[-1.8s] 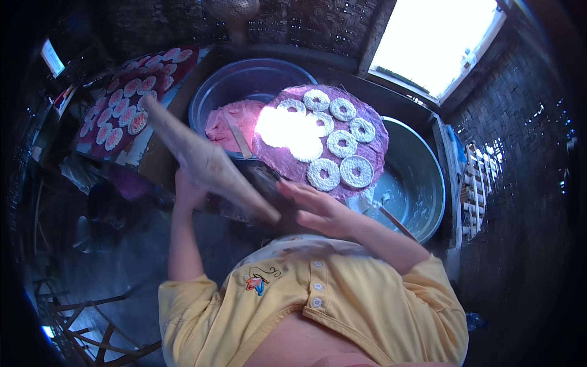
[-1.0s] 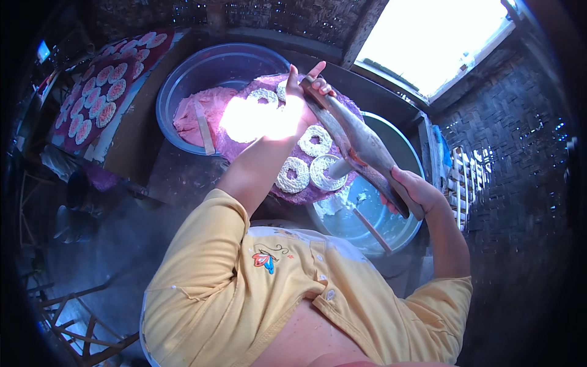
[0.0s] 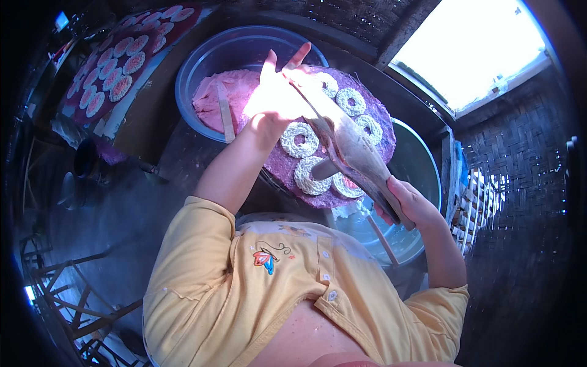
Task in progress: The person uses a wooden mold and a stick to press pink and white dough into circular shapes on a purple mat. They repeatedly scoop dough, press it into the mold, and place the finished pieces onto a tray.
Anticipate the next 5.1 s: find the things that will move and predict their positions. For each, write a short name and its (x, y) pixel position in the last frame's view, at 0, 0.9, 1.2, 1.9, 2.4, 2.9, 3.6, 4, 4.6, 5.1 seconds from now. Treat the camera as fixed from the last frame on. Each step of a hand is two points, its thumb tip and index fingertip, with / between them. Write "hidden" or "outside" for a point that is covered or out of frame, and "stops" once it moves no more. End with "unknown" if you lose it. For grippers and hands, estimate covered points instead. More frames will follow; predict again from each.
wooden dough press mold with metal tube: (337, 160) (318, 121) (310, 126) (305, 86) (294, 151) (111, 124) (64, 130) (72, 116) (75, 115) (128, 96)
wooden press plunger: (352, 145) (331, 109) (322, 113) (324, 80) (360, 162) (282, 27) (105, 127) (119, 116) (124, 119) (147, 120)
flat wooden dough stick: (226, 114) (226, 114) (226, 114) (226, 114) (226, 114) (226, 114) (235, 99) (243, 114) (217, 105) (264, 72)
left hand: (271, 47)/(312, 41) (247, 33)/(283, 22) (239, 44)/(273, 38) (304, 94)/(308, 76) (266, 179)/(254, 161) (119, 130)/(134, 86) (81, 138)/(75, 117) (83, 127)/(84, 110) (87, 126)/(86, 107) (132, 108)/(133, 88)
right hand: (392, 172)/(377, 201) (367, 134)/(361, 153) (362, 138)/(357, 153) (351, 114)/(346, 125) (315, 185)/(322, 150) (388, 43)/(396, 39) (242, 112)/(247, 107) (236, 125)/(241, 124) (211, 108)/(213, 115) (243, 85)/(258, 95)

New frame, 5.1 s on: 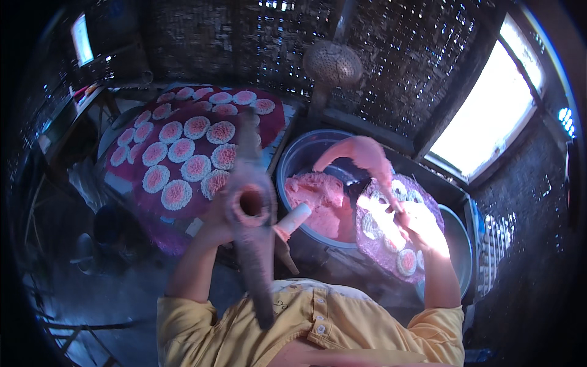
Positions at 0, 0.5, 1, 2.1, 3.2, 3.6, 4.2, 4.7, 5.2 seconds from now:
wooden dough press mold with metal tube: (250, 204) (314, 216) (311, 195) (298, 192) (275, 153) (275, 158) (240, 170) (376, 227) (427, 234)
wooden press plunger: (284, 234) (286, 243) (288, 252) (314, 233) hidden hidden (337, 243) (449, 226) (471, 240)
flat wooden dough stick: (391, 197) (407, 204) (378, 206) (396, 196) (336, 202) (334, 198) hidden hidden (321, 204)
left hand: (260, 218)/(256, 195) (322, 230)/(318, 199) (317, 207)/(315, 180) (311, 205)/(310, 182) (288, 159)/(288, 148) (283, 167)/(282, 153) (274, 191)/(283, 159) (379, 243)/(382, 217) (423, 235)/(432, 226)
right hand: (401, 216)/(390, 216) (419, 223)/(409, 197) (388, 212)/(385, 199) (359, 206)/(363, 197) (354, 206)/(359, 197) (344, 203)/(349, 194) (378, 222)/(311, 245) (429, 259)/(444, 217) (454, 271)/(474, 230)

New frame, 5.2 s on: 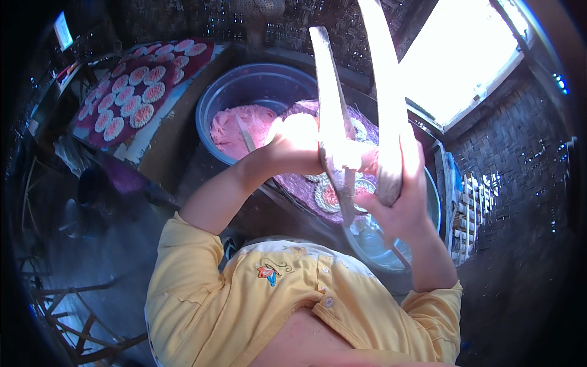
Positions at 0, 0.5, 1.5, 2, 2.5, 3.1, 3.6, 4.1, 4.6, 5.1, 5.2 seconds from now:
wooden dough press mold with metal tube: (338, 151) (373, 209) (302, 126) (321, 101) (314, 101) (347, 99) (342, 96) (353, 124) (350, 117) (371, 146) (370, 151)
wooden press plunger: (387, 151) (436, 183) (325, 107) (342, 83) (333, 91) (367, 88) (359, 88) (372, 115) (369, 109) (388, 140) (387, 144)
left hand: (333, 153)/(343, 141) (377, 108)/(419, 23) (235, 62)/(251, 58) (257, 34)/(275, 33) (254, 39)/(271, 41) (292, 32)/(317, 29) (289, 32)/(314, 33) (302, 45)/(329, 45) (296, 35)/(325, 34) (320, 62)/(346, 65) (321, 66)/(346, 69)
right hand: (362, 197)/(390, 137) (447, 224)/(378, 192) (364, 139)/(339, 140) (371, 106)/(355, 119) (362, 113)/(353, 126) (389, 107)/(373, 119) (380, 107)/(372, 122) (395, 135)/(380, 152) (394, 135)/(379, 144) (414, 163)/(398, 183) (412, 166)/(399, 186)

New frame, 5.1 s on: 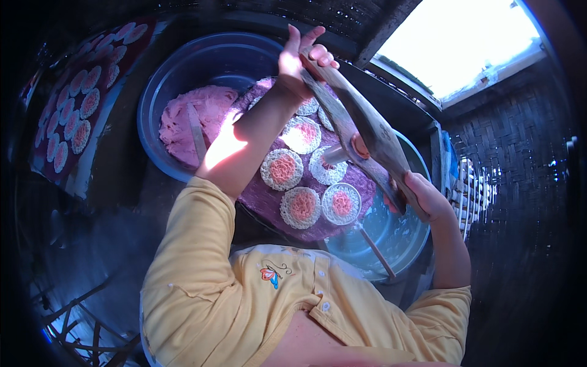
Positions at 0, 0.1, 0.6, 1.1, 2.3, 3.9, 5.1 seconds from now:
wooden dough press mold with metal tube: (355, 147) (354, 153) (382, 138) (379, 133) (349, 90) (146, 252) (157, 184)
wooden press plunger: (378, 139) (377, 144) (406, 132) (396, 128) (360, 82) (155, 240) (181, 196)
white plastic ring: (341, 204) (341, 204) (341, 204) (341, 204) (341, 204) (340, 221) (224, 210)
left hand: (284, 28)/(322, 31) (286, 33)/(322, 36) (303, 2)/(358, 5) (318, 26)/(358, 35) (268, 4)/outside (156, 252)/(159, 235) (181, 155)/(177, 145)
right hand: (410, 172)/(388, 190) (407, 174)/(388, 194) (432, 171)/(406, 184) (422, 151)/(407, 171) (388, 119)/(384, 130) (359, 221)/(363, 220) (392, 162)/(394, 157)

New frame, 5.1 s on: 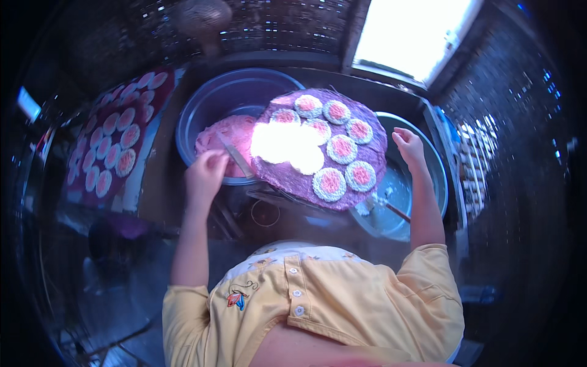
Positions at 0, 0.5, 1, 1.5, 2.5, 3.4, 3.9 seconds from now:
purple mat with dough rounds: (318, 147) (319, 142) (333, 129) (159, 99) (112, 144) stops
empty purple mat: (131, 228) (131, 228) (131, 228) (131, 228) (131, 228) (124, 212) (117, 220)
left hand: (222, 164)/(217, 158) (261, 144)/(254, 136) (259, 132)/(264, 123) (93, 123)/(98, 101) (96, 224)/(100, 229) (114, 222)/(119, 223) (113, 226)/(114, 225)
right hand: (393, 136)/(395, 132) (378, 119)/(374, 112) (395, 103)/(383, 89) (209, 45)/(203, 35) (181, 102)/(186, 91) (275, 237)/(272, 214) (254, 242)/(248, 223)

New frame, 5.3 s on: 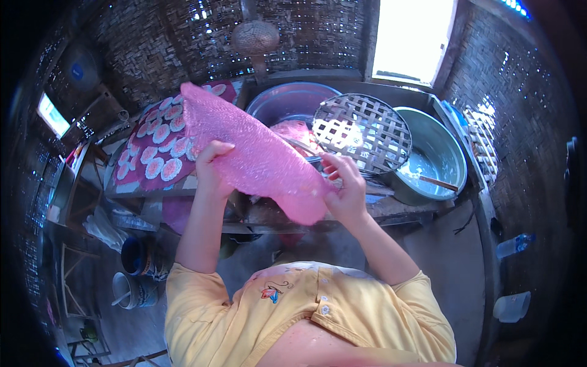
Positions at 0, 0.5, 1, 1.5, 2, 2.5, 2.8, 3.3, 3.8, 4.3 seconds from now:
empty purple mat: (257, 156) (308, 96) (356, 116) (362, 135) (367, 133) (374, 99) (359, 122) (358, 126) (371, 121) (364, 77)
left hand: (224, 146)/(235, 128) (278, 105)/(297, 77) (325, 135)/(326, 133) (324, 156)/(309, 141) (325, 143)/(318, 133) (313, 84)/(309, 80) (317, 92)/(312, 91) (321, 95)/(314, 95) (319, 116)/(320, 111) (324, 40)/(318, 38)
right hand: (319, 183)/(322, 157) (371, 147)/(370, 129) (409, 154)/(403, 132) (410, 162)/(401, 145) (414, 139)/(409, 132) (426, 68)/(426, 68) (397, 86)/(398, 86) (396, 89)/(395, 89) (434, 116)/(432, 112) (422, 54)/(420, 53)

